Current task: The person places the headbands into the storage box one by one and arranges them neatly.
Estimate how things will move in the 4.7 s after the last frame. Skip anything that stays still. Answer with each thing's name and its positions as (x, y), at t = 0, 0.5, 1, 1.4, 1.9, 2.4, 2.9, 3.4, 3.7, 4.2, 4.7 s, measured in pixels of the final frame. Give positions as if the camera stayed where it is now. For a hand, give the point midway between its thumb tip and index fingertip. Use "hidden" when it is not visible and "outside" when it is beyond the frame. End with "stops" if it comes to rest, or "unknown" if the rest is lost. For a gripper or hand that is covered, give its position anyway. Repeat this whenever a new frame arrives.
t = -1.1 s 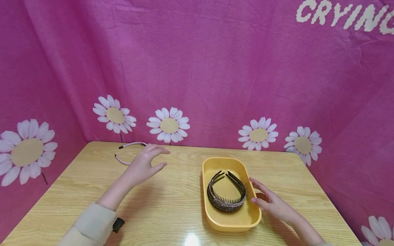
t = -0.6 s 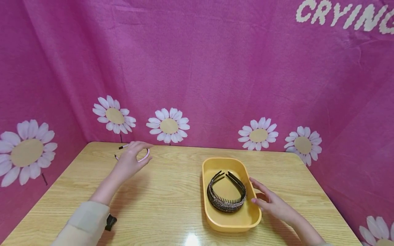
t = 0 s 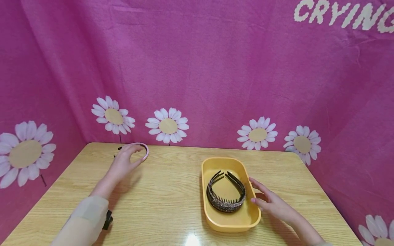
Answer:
thin pink headband: (132, 153) (132, 153) (133, 153) (135, 155) (137, 156) (138, 157) (141, 158) (143, 159) (145, 157) (150, 152) (158, 148)
left hand: (148, 152) (145, 157) (145, 161) (145, 163) (144, 165) (144, 166) (146, 165) (146, 163) (147, 163) (151, 160) (155, 158)

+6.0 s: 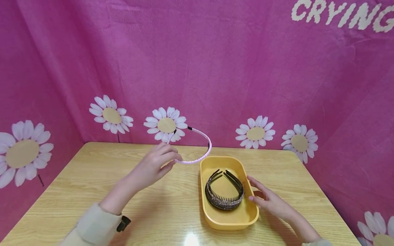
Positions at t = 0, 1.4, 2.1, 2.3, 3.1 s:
thin pink headband: (190, 146) (223, 170) (227, 179) (226, 181) (226, 184)
left hand: (182, 160) (213, 180) (215, 186) (215, 187) (215, 189)

